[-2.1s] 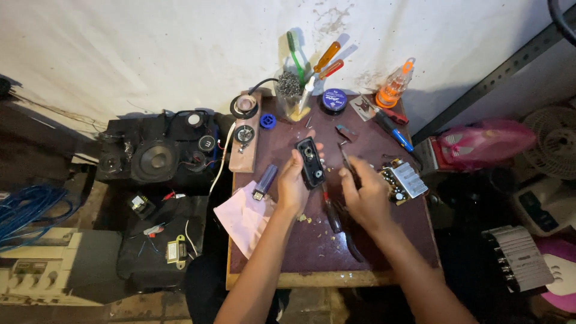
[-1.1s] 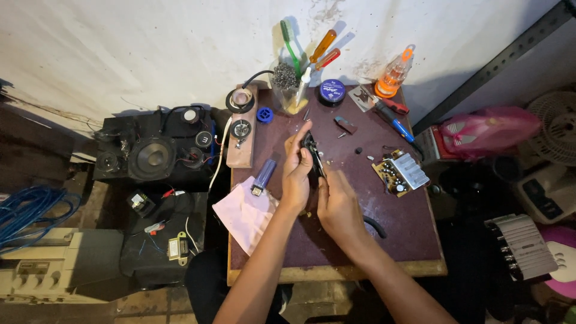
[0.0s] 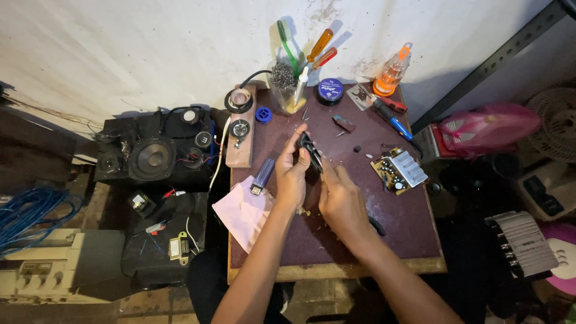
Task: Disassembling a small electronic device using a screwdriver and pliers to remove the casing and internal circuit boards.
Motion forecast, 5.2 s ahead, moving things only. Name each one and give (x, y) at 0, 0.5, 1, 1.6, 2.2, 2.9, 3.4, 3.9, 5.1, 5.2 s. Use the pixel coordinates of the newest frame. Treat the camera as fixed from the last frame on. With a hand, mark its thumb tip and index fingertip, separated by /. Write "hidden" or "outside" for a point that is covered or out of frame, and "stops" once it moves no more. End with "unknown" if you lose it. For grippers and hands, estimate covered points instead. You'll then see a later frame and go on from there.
silver utility knife: (320, 165) (329, 162) (326, 163) (324, 166) (323, 165) (327, 165) (328, 166) (331, 163) (341, 154) (347, 151)
left hand: (305, 147)/(303, 126) (301, 144)/(299, 124) (304, 145)/(306, 124) (307, 148)/(306, 126) (308, 149)/(306, 128) (309, 149)/(308, 129) (313, 150)/(309, 130) (304, 144)/(314, 130) stops
right hand: (325, 179)/(323, 159) (334, 178)/(331, 159) (327, 177)/(323, 158) (326, 179)/(322, 160) (325, 180)/(321, 158) (332, 177)/(325, 159) (335, 179)/(328, 157) (337, 173)/(330, 159) (346, 170)/(342, 151) (348, 166)/(348, 149)

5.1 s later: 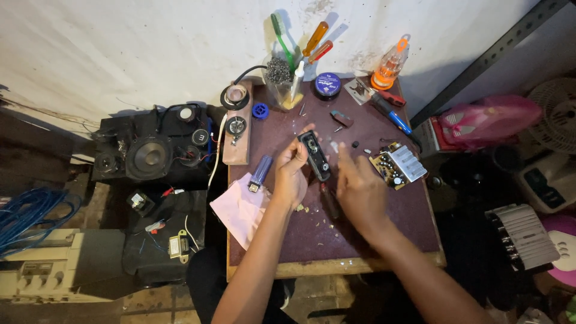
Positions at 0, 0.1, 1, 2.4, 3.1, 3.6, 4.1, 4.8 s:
black plastic terminal casing: (315, 156) (313, 156) (301, 161) (308, 202) (303, 197) stops
circuit board with heatsink: (398, 166) (398, 166) (398, 166) (401, 167) (390, 205) (373, 216) (343, 224) (363, 217)
left hand: (302, 142)/(311, 128) (298, 140)/(310, 127) (300, 155)/(297, 124) (306, 191)/(300, 179) (373, 230)/(363, 214) (356, 232)/(358, 227) (316, 218)/(337, 210) (331, 223)/(337, 221)
right hand: (342, 167)/(338, 148) (345, 163)/(345, 145) (342, 155)/(343, 155) (407, 170)/(401, 163) (393, 193)/(373, 199) (379, 206)/(364, 198) (360, 224)/(362, 211) (383, 206)/(383, 201)

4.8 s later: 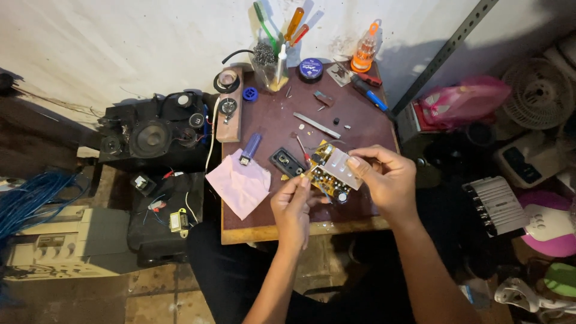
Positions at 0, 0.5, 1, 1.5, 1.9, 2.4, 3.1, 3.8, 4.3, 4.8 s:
circuit board with heatsink: (334, 171) (325, 175) (330, 176) (335, 174) (336, 177) (343, 181) (342, 180) (175, 178) (135, 245) (137, 242)
left hand: (308, 178)/(314, 178) (297, 184)/(304, 179) (299, 184)/(295, 163) (319, 193)/(292, 161) (322, 197)/(300, 161) (333, 199)/(318, 168) (318, 192)/(318, 186) (159, 198)/(154, 193) (123, 251)/(125, 255) (128, 244)/(130, 262)
right hand: (349, 159)/(350, 155) (347, 170)/(352, 142) (333, 194)/(342, 171) (345, 162)/(338, 151) (350, 164)/(340, 153) (354, 162)/(341, 148) (355, 169)/(353, 151) (331, 179)/(334, 146) (334, 174)/(334, 155) (346, 170)/(344, 159)

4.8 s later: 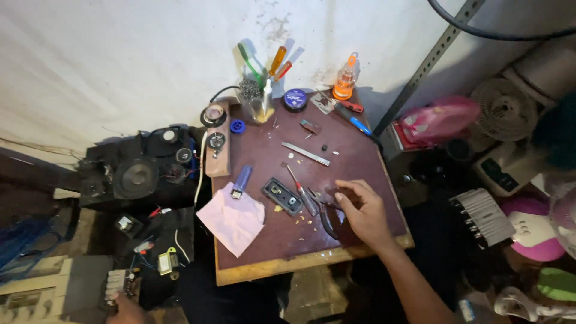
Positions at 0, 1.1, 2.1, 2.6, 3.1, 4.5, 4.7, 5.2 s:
black plastic terminal casing: (283, 196) (283, 196) (286, 196) (276, 174) (269, 163) stops
small red screwdriver: (301, 191) (281, 161) stops
black-handled pliers: (325, 214) (325, 214) (325, 214) (325, 214) (329, 198) (340, 170) (369, 185) (369, 185)
left hand: (113, 290)/(115, 310) (190, 298)/(154, 304) (305, 212)/(289, 190) (291, 185)/(281, 168) (282, 170)/(276, 159) (274, 171)/(272, 162) (274, 171)/(272, 162) (266, 169)/(269, 162)
right hand: (339, 195)/(337, 184) (280, 166)/(292, 175) (290, 161)/(283, 156) (311, 189)/(317, 178) (328, 203)/(328, 195) (337, 157)/(337, 154) (341, 174)/(340, 173) (316, 182)/(307, 173)

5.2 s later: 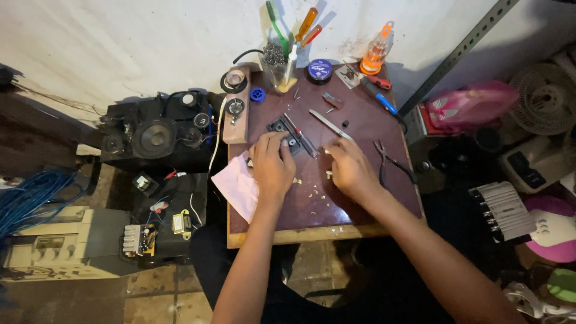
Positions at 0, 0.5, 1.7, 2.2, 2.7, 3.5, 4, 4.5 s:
pink cloth: (236, 184) (236, 184) (236, 184) (236, 184) (236, 184) (236, 184) (252, 186) (266, 190)
left hand: (284, 142)/(288, 136) (268, 140)/(274, 133) (267, 140)/(273, 133) (268, 140)/(275, 133) (268, 140)/(274, 134) (268, 143)/(274, 132) (240, 173)/(215, 159) (262, 195)/(251, 192)
right hand: (333, 161)/(325, 151) (329, 191)/(318, 183) (351, 198)/(336, 186) (325, 223)/(312, 219) (318, 232)/(304, 226) (317, 227)/(312, 198) (324, 196)/(324, 195) (276, 215)/(280, 170)

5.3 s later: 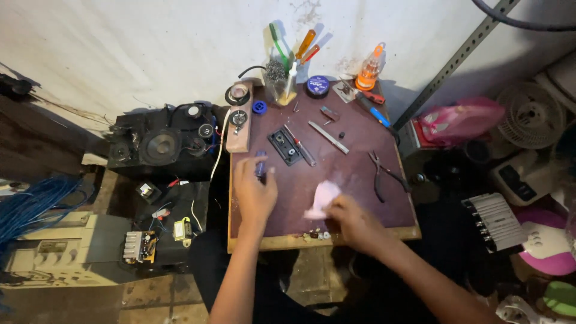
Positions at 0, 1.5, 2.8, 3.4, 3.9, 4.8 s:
small red screwdriver: (301, 146) (287, 129) (294, 143) (294, 143) (294, 143) hidden
pink cloth: (323, 200) (324, 168) (285, 203) (296, 208) stops
left hand: (271, 170)/(265, 159) (289, 141)/(279, 123) (267, 153)/(267, 138) (284, 194)/(288, 190) (282, 195)/(286, 190) (278, 194)/(281, 191)
right hand: (334, 215)/(325, 213) (326, 183)/(324, 185) (304, 171)/(304, 170) (336, 124)/(332, 128) (342, 165)/(342, 160) (285, 139)/(284, 134)

